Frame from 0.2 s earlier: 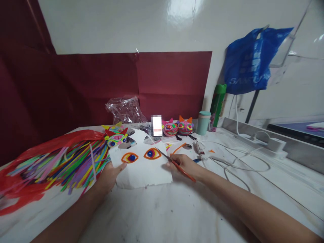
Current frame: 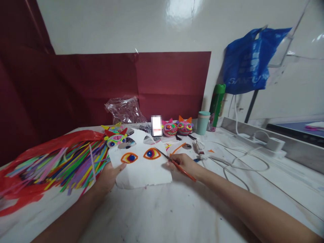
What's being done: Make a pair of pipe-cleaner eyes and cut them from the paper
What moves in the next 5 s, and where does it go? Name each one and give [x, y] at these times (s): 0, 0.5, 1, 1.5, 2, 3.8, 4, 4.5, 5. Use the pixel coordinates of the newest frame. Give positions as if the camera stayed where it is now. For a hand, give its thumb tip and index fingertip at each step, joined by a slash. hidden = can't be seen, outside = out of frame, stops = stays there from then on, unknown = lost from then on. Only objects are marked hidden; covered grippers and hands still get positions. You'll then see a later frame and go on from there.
red-handled scissors: [175, 163] [175, 163] [176, 163] [176, 165] [176, 166] [174, 163] [172, 166] [170, 171] [170, 171]
white paper sheet: [141, 163] [142, 164] [142, 165] [143, 167] [143, 169] [149, 160] [147, 157] [143, 160] [139, 163]
orange pipe-cleaner eye: [152, 154] [153, 156] [154, 157] [155, 161] [155, 163] [156, 155] [152, 155] [150, 159] [148, 163]
orange pipe-cleaner eye: [130, 158] [130, 159] [131, 159] [132, 160] [131, 161] [146, 147] [143, 148] [140, 149] [136, 150]
left hand: [127, 163]/[126, 157] [127, 163]/[127, 157] [128, 163]/[128, 158] [129, 165]/[128, 161] [128, 166]/[129, 162] [148, 177]/[149, 190] [138, 166]/[145, 171] unknown
right hand: [165, 164]/[176, 168] [165, 166]/[176, 169] [167, 168]/[177, 169] [168, 171]/[172, 172] [167, 169]/[177, 172] [163, 160]/[170, 170] [160, 162]/[165, 172] [159, 172]/[169, 177] [159, 174]/[168, 178]

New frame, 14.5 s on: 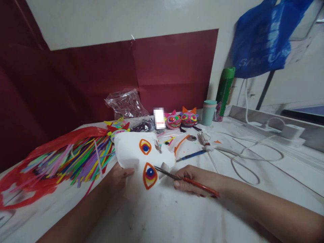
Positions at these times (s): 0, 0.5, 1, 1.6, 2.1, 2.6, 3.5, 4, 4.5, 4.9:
red-handled scissors: [182, 180] [180, 180] [180, 182] [181, 183] [182, 172] [176, 185] [181, 185] [181, 184] [180, 184] [180, 182]
white paper sheet: [142, 162] [148, 167] [149, 170] [151, 173] hidden hidden [139, 159] [142, 159] [145, 160] [150, 156]
orange pipe-cleaner eye: [150, 175] [159, 177] [160, 180] [161, 184] hidden hidden [144, 170] [146, 172] [149, 174] [146, 173]
orange pipe-cleaner eye: [145, 146] [153, 151] [155, 153] [157, 156] hidden hidden [160, 153] [162, 154] [164, 155] [167, 157]
left hand: [136, 171]/[140, 156] [144, 173]/[145, 157] unknown
right hand: [174, 188]/[188, 190] [170, 186]/[183, 187] [170, 194]/[183, 190] [171, 195]/[186, 191] [170, 170]/[178, 180] [160, 182]/[167, 191] [169, 187]/[180, 198] [169, 183]/[173, 194] [168, 184]/[179, 193] [169, 186]/[182, 190]

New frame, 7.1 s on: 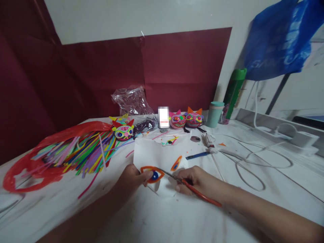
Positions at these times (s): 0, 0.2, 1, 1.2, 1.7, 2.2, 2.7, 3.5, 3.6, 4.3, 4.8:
white paper sheet: [159, 161] [159, 160] [162, 163] [162, 163] [165, 163] [167, 162] [171, 163] [177, 167] stops
orange pipe-cleaner eye: [153, 175] [153, 175] [156, 179] [156, 179] [156, 181] [157, 181] [158, 181] [157, 185] stops
left hand: [152, 172]/[145, 184] [153, 173]/[146, 184] [155, 177]/[148, 188] [155, 177]/[148, 186] [157, 178]/[151, 185] [158, 178]/[154, 184] [157, 179]/[154, 185] stops
right hand: [175, 192]/[189, 190] [174, 191]/[187, 191] [173, 195]/[186, 193] [174, 193]/[186, 192] [173, 194]/[184, 194] [172, 195]/[184, 193] [170, 195]/[183, 194] [172, 199]/[177, 193] [171, 198]/[180, 195] [170, 197]/[178, 194] [170, 196]/[173, 190]

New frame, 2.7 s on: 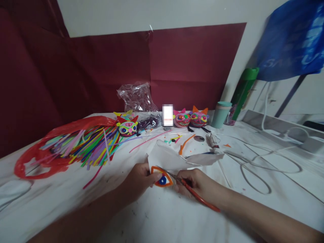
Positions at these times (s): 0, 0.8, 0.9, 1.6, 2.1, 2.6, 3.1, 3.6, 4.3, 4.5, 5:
red-handled scissors: [184, 183] [185, 183] [185, 183] [184, 183] [183, 184] [187, 182] [185, 183] [186, 184] [185, 185] [185, 186] [188, 174]
white paper sheet: [175, 160] [181, 164] [180, 163] [180, 164] [181, 163] [182, 161] [183, 163] [183, 163] [184, 161] [184, 162] [189, 157]
orange pipe-cleaner eye: [162, 178] [161, 181] [161, 181] [160, 181] [160, 183] [154, 174] [155, 177] [155, 177] [156, 179] [157, 181] [152, 171]
left hand: [161, 175]/[158, 181] [161, 177]/[160, 182] [161, 175]/[160, 181] [161, 176]/[161, 182] [162, 177]/[160, 182] [159, 171]/[156, 173] [161, 176]/[158, 176] [160, 177]/[158, 177] [161, 181]/[158, 181] [162, 182]/[159, 184] [157, 165]/[157, 171]
right hand: [174, 192]/[186, 191] [175, 196]/[180, 190] [175, 194]/[184, 192] [173, 194]/[181, 191] [174, 192]/[177, 187] [175, 189]/[187, 190] [175, 193]/[188, 193] [175, 194]/[190, 193] [177, 195]/[191, 195] [177, 197]/[191, 196] [176, 181]/[187, 184]

